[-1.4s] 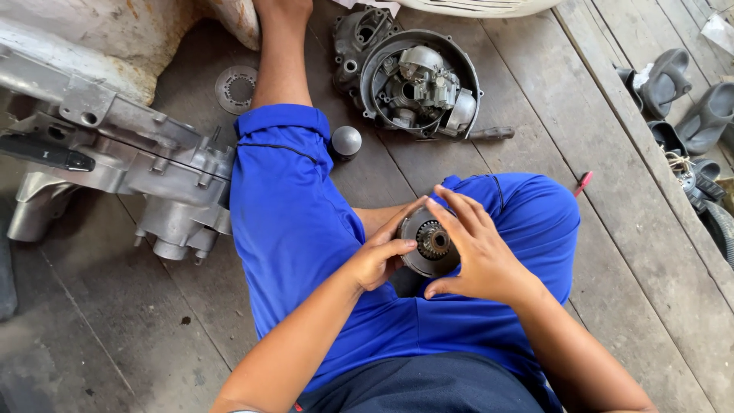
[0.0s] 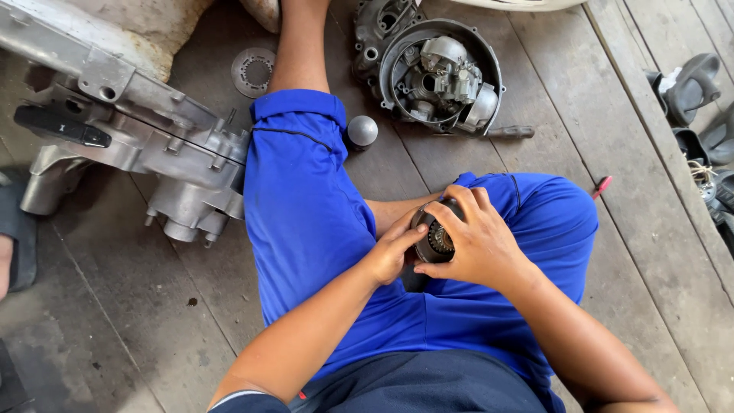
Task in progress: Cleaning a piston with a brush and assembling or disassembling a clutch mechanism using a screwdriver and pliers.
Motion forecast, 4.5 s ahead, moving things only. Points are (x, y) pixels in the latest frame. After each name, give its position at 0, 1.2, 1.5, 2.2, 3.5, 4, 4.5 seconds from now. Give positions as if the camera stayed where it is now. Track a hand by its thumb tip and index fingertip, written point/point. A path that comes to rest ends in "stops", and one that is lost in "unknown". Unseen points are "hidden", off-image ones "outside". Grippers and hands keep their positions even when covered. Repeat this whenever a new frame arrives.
round metal clutch assembly: (438, 233) (440, 222) (436, 218) (430, 219) (427, 234) (420, 233) (419, 242)
left hand: (423, 227)/(434, 205) (424, 240)/(424, 182) (419, 240)/(423, 180) (416, 241)/(416, 186) (413, 210)/(433, 196) (403, 208)/(426, 189) (392, 200)/(416, 202)
right hand: (418, 266)/(426, 203) (441, 266)/(443, 187) (430, 253)/(437, 181) (427, 255)/(433, 176) (438, 208)/(429, 196) (437, 215)/(427, 192) (438, 230)/(426, 209)

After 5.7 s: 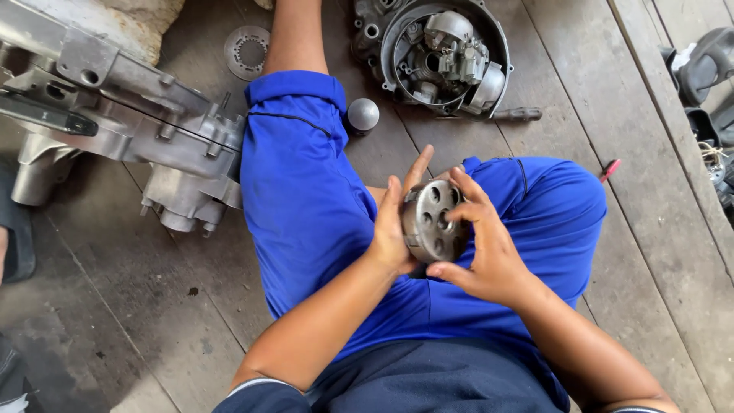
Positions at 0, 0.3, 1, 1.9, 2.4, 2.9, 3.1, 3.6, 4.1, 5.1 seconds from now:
round metal clutch assembly: (436, 221) (505, 219) (563, 213) (407, 187) (405, 185) (410, 191) (410, 194) (410, 202) (413, 212) (427, 251)
black-handled flat screwdriver: (497, 115) (497, 115) (497, 115) (497, 115) (480, 139) (489, 217) (482, 217) (486, 223) (500, 226) (564, 262)
left hand: (389, 179)/(428, 150) (457, 212)/(460, 142) (489, 209)/(492, 159) (366, 166)/(415, 144) (358, 164)/(426, 141) (372, 170)/(425, 148) (371, 174)/(424, 151) (377, 174)/(431, 159) (391, 185)/(440, 174) (404, 200)/(462, 225)
right hand: (426, 268)/(451, 220) (541, 274)/(530, 180) (625, 211)/(570, 170) (497, 151)/(497, 144) (496, 146)/(494, 133) (510, 247)/(511, 212) (500, 251)/(505, 217) (507, 254)/(508, 218) (526, 253)/(521, 223) (593, 292)/(590, 259)

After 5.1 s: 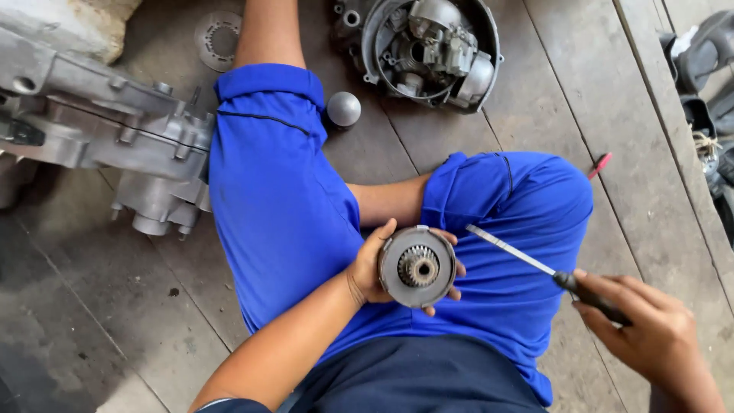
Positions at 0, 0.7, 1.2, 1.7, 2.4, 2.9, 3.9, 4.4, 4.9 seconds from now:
round metal clutch assembly: (416, 267) (421, 160) (409, 159) (408, 165) (404, 162) (403, 163) (399, 158) stops
black-handled flat screwdriver: (556, 275) (524, 191) (468, 173) (466, 172) (465, 174) (466, 179) (462, 177) (461, 177) (457, 174)
left hand: (392, 215)/(452, 240) (427, 142)/(418, 144) (419, 171)/(397, 135) (413, 183)/(399, 142) (425, 184)/(395, 137) (422, 188)/(396, 138) (418, 181)/(391, 134) stops
right hand: (585, 308)/(582, 275) (525, 228)/(531, 201) (476, 207)/(475, 182) (477, 204)/(474, 183) (475, 206)/(474, 185) (477, 212)/(476, 191) (472, 211)/(471, 188) (466, 210)/(468, 187) (464, 207)/(465, 184)

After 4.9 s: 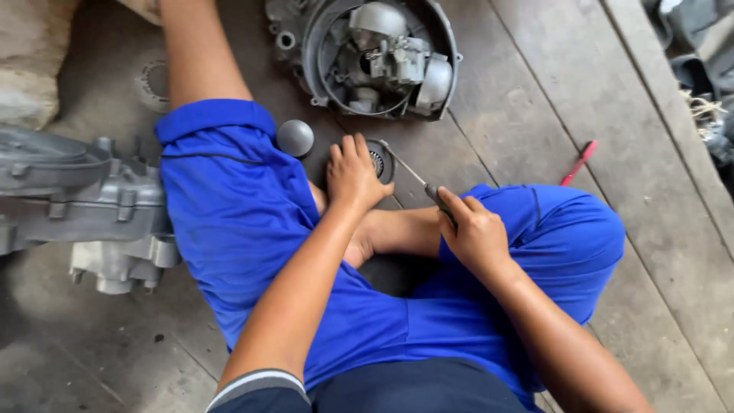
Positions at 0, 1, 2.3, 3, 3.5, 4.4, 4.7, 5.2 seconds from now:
left hand: (389, 188)/(356, 136) (383, 186)/(351, 134) (376, 188)/(348, 134) stops

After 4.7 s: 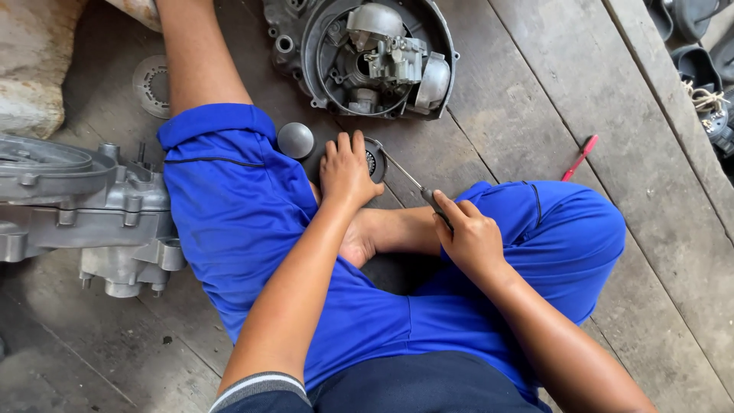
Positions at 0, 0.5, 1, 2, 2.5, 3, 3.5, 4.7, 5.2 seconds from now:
black-handled flat screwdriver: (422, 189) (423, 189) (421, 184) (418, 187) (418, 187) (422, 191) (416, 187) (431, 175) (426, 178)
left hand: (377, 188)/(356, 135) (380, 188)/(357, 135) (379, 186)/(356, 132) (375, 189)/(352, 138) (374, 188)/(350, 135) (373, 190)/(351, 136) (375, 189)/(351, 137) (332, 157)/(320, 137) (352, 193)/(328, 153)
right hand: (435, 217)/(435, 195) (437, 218)/(436, 195) (434, 213)/(433, 190) (430, 216)/(428, 192) (431, 215)/(429, 192) (436, 219)/(433, 195) (430, 215)/(428, 192) (447, 199)/(449, 177) (443, 203)/(443, 181)

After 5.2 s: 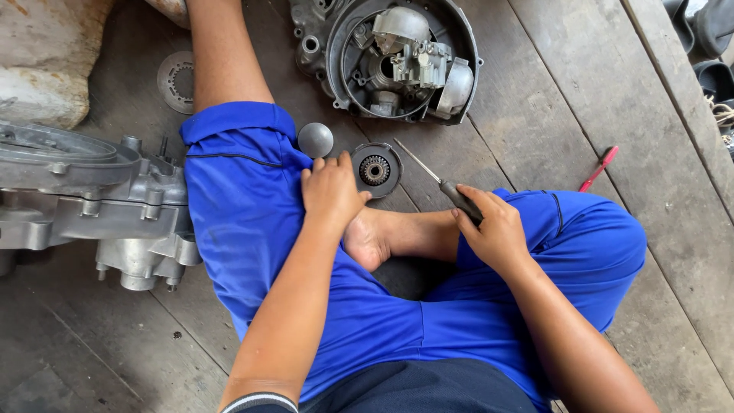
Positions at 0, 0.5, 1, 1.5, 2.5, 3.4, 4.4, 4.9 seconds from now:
black-handled flat screwdriver: (442, 184) (437, 188) (435, 190) (435, 189) (403, 290) (169, 363) (460, 224) (443, 208)
yellow-handled pliers: hidden hidden hidden hidden hidden (51, 332) (543, 272) (533, 248)
left hand: (365, 196)/(343, 156) (394, 198)/(361, 144) (383, 197)/(364, 138) (383, 196)/(364, 137) (413, 301)/(432, 284) (151, 353)/(150, 353) (478, 251)/(479, 240) (472, 224)/(470, 219)
right hand: (457, 210)/(458, 187) (454, 214)/(451, 191) (452, 219)/(452, 194) (448, 219)/(450, 194) (470, 306)/(471, 258) (129, 353)/(92, 302) (541, 285)/(555, 227) (529, 265)/(535, 223)

